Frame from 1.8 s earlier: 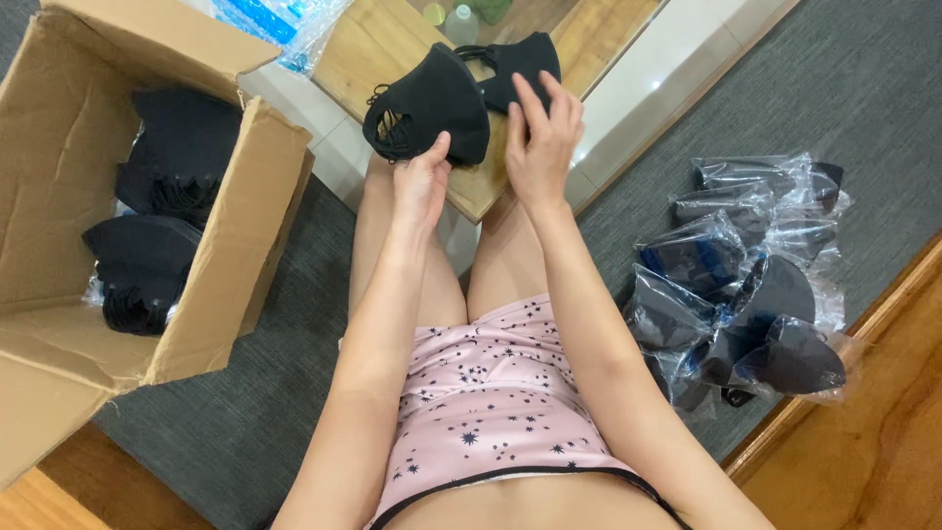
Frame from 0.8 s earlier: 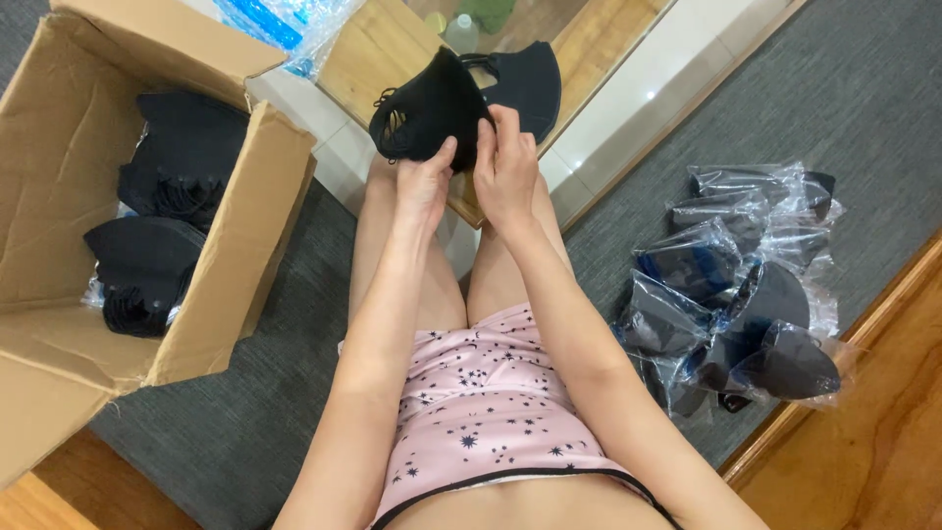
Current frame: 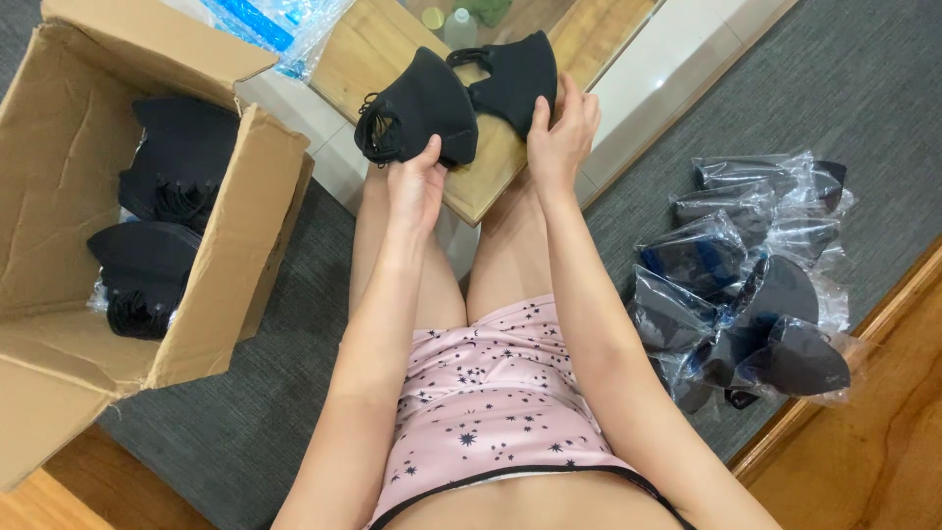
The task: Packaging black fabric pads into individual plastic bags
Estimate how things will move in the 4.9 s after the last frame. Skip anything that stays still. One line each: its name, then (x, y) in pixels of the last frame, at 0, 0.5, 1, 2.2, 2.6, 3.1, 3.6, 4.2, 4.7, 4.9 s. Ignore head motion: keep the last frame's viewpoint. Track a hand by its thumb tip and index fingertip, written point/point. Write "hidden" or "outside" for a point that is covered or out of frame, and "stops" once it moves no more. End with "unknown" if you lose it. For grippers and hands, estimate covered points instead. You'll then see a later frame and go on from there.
stack of black fabric masks: (421, 112) (422, 111) (422, 112) (424, 136) (424, 118) (425, 116) (422, 116) (415, 118) (418, 117) (414, 134)
black fabric mask: hidden hidden hidden (435, 96) (514, 75) stops
right hand: (543, 102)/(563, 75) (510, 113)/(520, 82) (496, 111)/(502, 74) (472, 109)/(472, 103) (542, 99)/(549, 82) (517, 111)/(538, 70) (507, 115)/(522, 77) (457, 139)/(457, 113) (475, 117)/(476, 109) (482, 110)/(483, 97)

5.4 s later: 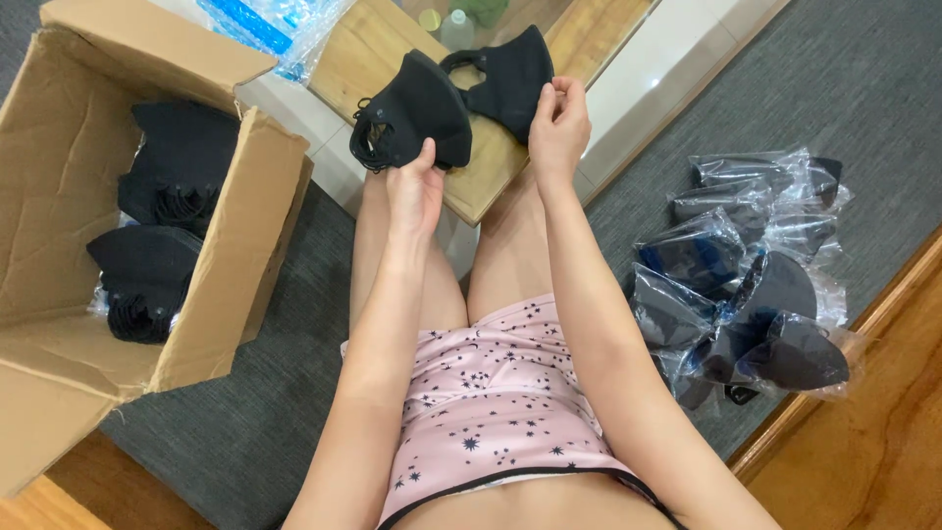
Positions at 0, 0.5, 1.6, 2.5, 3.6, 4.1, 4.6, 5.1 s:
black fabric mask: hidden hidden (427, 99) (507, 76) stops
left hand: (428, 144)/(422, 124) (430, 144)/(422, 121) (432, 142)/(433, 130) (428, 143)/(418, 122) (433, 145)/(423, 124) (433, 143)/(433, 131) (446, 131)/(432, 130) (433, 151)/(426, 127)
right hand: (550, 89)/(549, 86) (498, 116)/(515, 77) (449, 137)/(455, 118) (537, 94)/(542, 83) (499, 108)/(507, 73) (453, 137)/(463, 99) (458, 129)/(460, 123) (486, 110)/(491, 94)

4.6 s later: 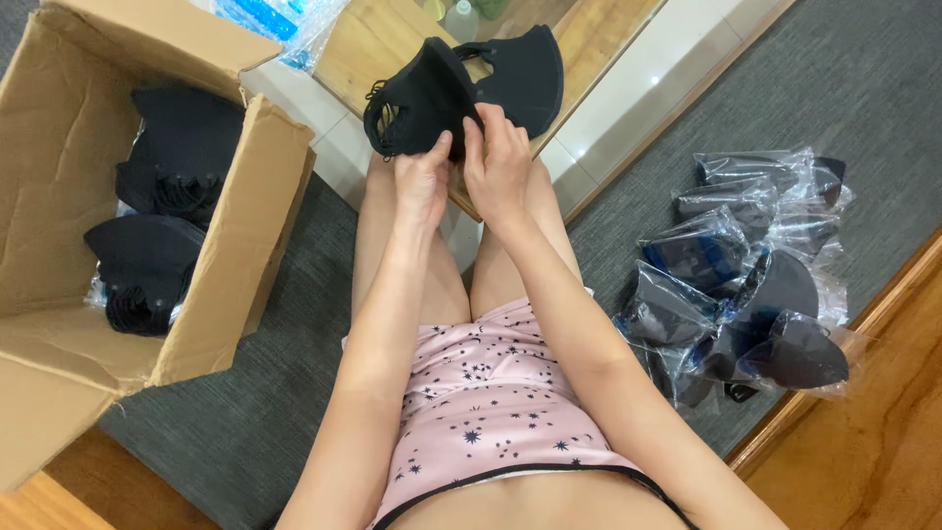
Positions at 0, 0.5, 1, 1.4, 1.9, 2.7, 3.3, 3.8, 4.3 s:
black fabric mask: (449, 88) (456, 80) (514, 76) (513, 67) (517, 64) (517, 64) hidden hidden hidden
black fabric mask: hidden hidden hidden hidden hidden (441, 80) (514, 59) (515, 63) (521, 39)
left hand: (453, 123)/(438, 122) (439, 142)/(432, 118) (434, 142)/(428, 118) (437, 134)/(432, 113) (446, 131)/(441, 110) (444, 106)/(438, 129) (434, 135)/(431, 114) (428, 133)/(421, 109) (429, 133)/(421, 105)
right hand: (467, 120)/(468, 114) (495, 102)/(501, 85) (535, 95)/(571, 62) (523, 100)/(540, 68) (519, 95)/(536, 57) (463, 116)/(466, 104) (538, 89)/(552, 68) (541, 92)/(555, 67) (545, 60)/(565, 28)

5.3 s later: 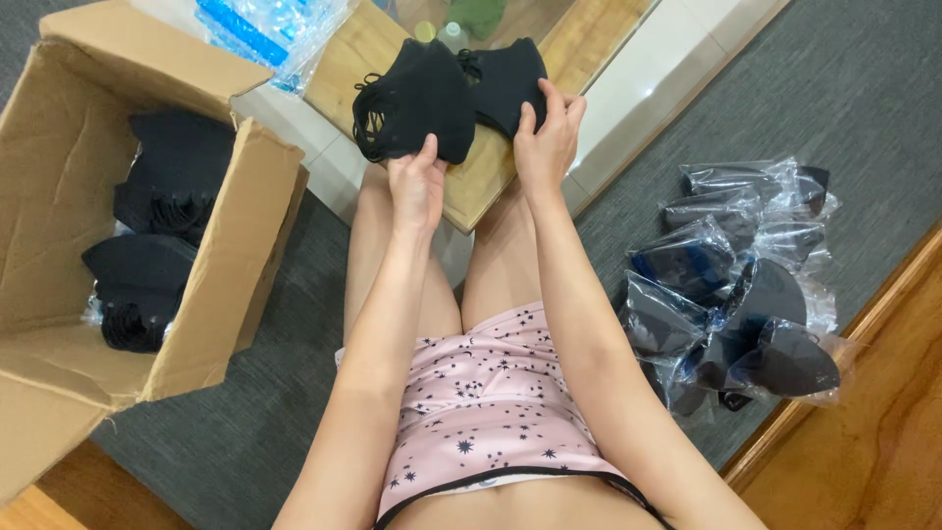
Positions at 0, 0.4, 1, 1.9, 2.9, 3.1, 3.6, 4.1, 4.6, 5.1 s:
black fabric mask: hidden hidden (434, 92) (494, 48) (507, 80) (504, 77) (504, 77) (504, 77) hidden hidden
black fabric mask: hidden hidden hidden hidden hidden hidden hidden (433, 84) (494, 59) (504, 77)
left hand: (430, 138)/(427, 118) (437, 138)/(440, 120) (436, 138)/(436, 119) (434, 137)/(434, 118) (434, 136)/(432, 114) (435, 137)/(436, 118) (436, 140)/(439, 124) (435, 137)/(442, 136) (420, 138)/(420, 121) (416, 130)/(420, 122)
right hand: (529, 107)/(542, 83) (512, 102)/(513, 84) (458, 124)/(469, 74) (521, 69)/(523, 57) (533, 101)/(542, 82) (514, 92)/(517, 71) (458, 101)/(462, 68) (452, 124)/(458, 101) (508, 90)/(513, 81) (527, 106)/(557, 70)

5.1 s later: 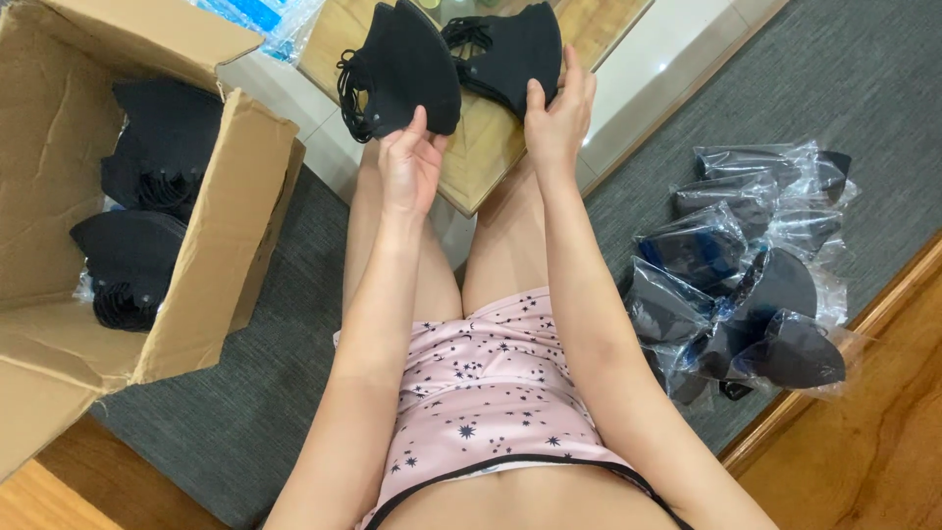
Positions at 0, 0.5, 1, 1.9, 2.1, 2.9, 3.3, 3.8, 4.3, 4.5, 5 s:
black fabric mask: hidden hidden hidden (417, 75) (418, 76) (411, 101) (513, 46) (515, 58) stops
right hand: (536, 85)/(569, 46) (534, 86)/(556, 52) (530, 79)/(547, 44) (451, 109)/(455, 81) (451, 103)/(459, 78) (451, 118)/(434, 96) (535, 70)/(538, 65) (536, 82)/(569, 49) (531, 82)/(546, 55) (530, 81)/(548, 54) (452, 95)/(458, 55)

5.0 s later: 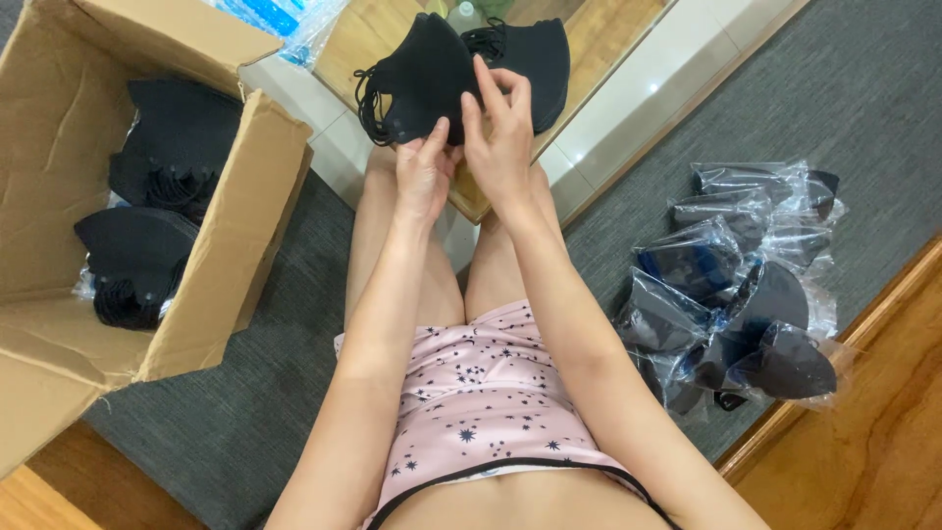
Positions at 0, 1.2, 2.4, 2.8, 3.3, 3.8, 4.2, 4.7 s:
black fabric mask: (434, 81) (525, 50) (522, 68) (529, 67) (529, 67) hidden hidden hidden
black fabric mask: hidden hidden hidden (438, 82) (445, 78) (504, 36) (520, 68) (515, 66)
left hand: (442, 124)/(442, 102) (436, 125)/(442, 108) (442, 127)/(445, 107) (449, 132)/(454, 119) (453, 124)/(447, 147) (437, 129)/(442, 114) (440, 130)/(437, 104) (446, 119)/(444, 96)
right hand: (467, 98)/(474, 60) (546, 79)/(547, 66) (546, 94)/(577, 64) (484, 110)/(487, 82) (468, 118)/(470, 97) (531, 76)/(538, 58) (548, 95)/(572, 68) (501, 103)/(523, 62)

